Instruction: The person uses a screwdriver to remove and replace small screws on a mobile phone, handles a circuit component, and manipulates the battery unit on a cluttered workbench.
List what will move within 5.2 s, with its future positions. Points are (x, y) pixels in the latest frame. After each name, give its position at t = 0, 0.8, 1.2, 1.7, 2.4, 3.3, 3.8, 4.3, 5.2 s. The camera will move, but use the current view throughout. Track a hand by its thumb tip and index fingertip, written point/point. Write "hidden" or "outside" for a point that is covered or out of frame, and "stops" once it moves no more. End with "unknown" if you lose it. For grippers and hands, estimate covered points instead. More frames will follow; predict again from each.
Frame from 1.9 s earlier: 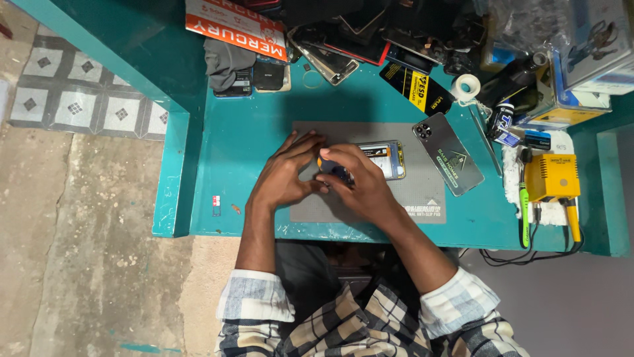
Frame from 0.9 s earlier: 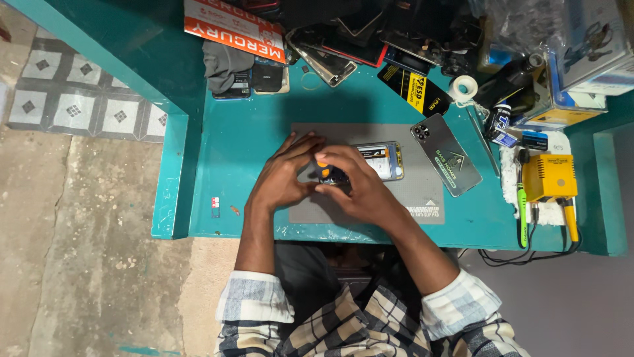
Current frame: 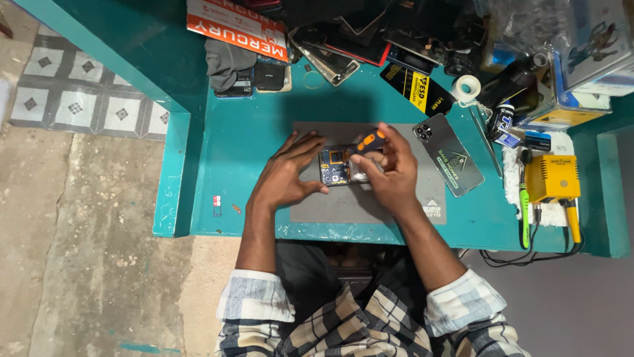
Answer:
black and orange screwdriver: (368, 143) (353, 154) (342, 158) (336, 162) (327, 159) (323, 165) (322, 162) stops
right hand: (357, 158)/(381, 122) (342, 167)/(362, 139) (334, 172)/(350, 144) (330, 174)/(343, 148) (325, 173)/(327, 139) (328, 168)/(317, 150) (321, 174)/(321, 151) (324, 180)/(327, 150) (325, 171)/(324, 143)

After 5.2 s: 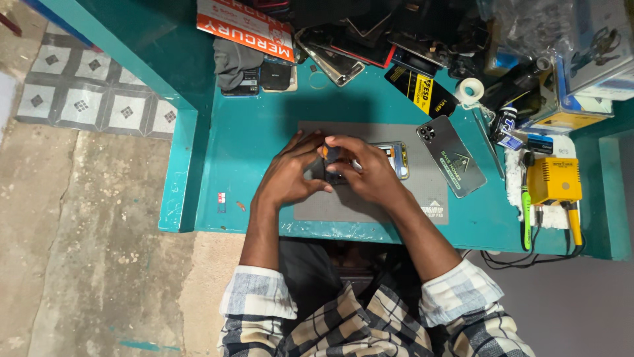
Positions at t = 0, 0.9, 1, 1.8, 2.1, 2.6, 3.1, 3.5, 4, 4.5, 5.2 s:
right hand: (330, 168)/(330, 139) (323, 175)/(326, 144) (329, 171)/(330, 142) (326, 176)/(340, 144) (332, 171)/(338, 144) (337, 169)/(343, 140) (330, 169)/(327, 145) stops

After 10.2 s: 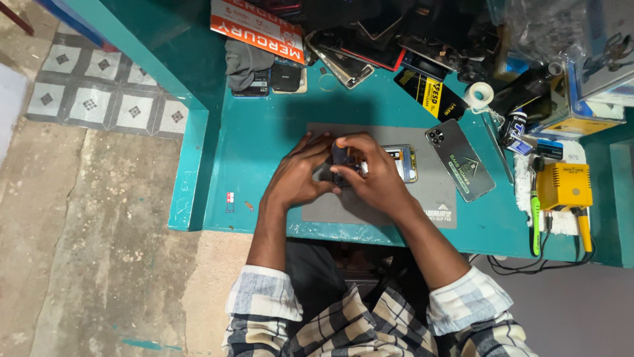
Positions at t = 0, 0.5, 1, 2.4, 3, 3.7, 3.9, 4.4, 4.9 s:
black and orange screwdriver: (339, 155) (341, 155) (340, 157) (356, 135) (346, 139) (342, 132) stops
right hand: (333, 171)/(343, 140) (339, 170)/(344, 140) (333, 175)/(342, 142) (347, 150)/(365, 119) (349, 149)/(349, 124) (348, 143)/(343, 117) (344, 148)/(335, 120) (348, 148)/(343, 122) (341, 148)/(338, 121)

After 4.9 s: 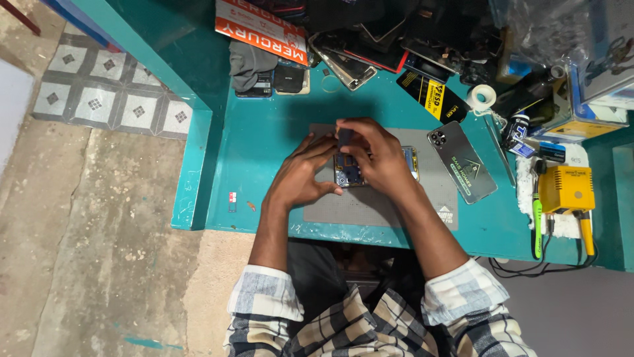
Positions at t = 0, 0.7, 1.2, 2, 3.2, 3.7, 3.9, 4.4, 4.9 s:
right hand: (343, 149)/(341, 122) (346, 149)/(342, 120) (341, 156)/(352, 120) (342, 154)/(347, 124) (342, 149)/(342, 119) (340, 153)/(346, 114) (339, 151)/(353, 121) (346, 151)/(352, 125) (339, 148)/(356, 120)

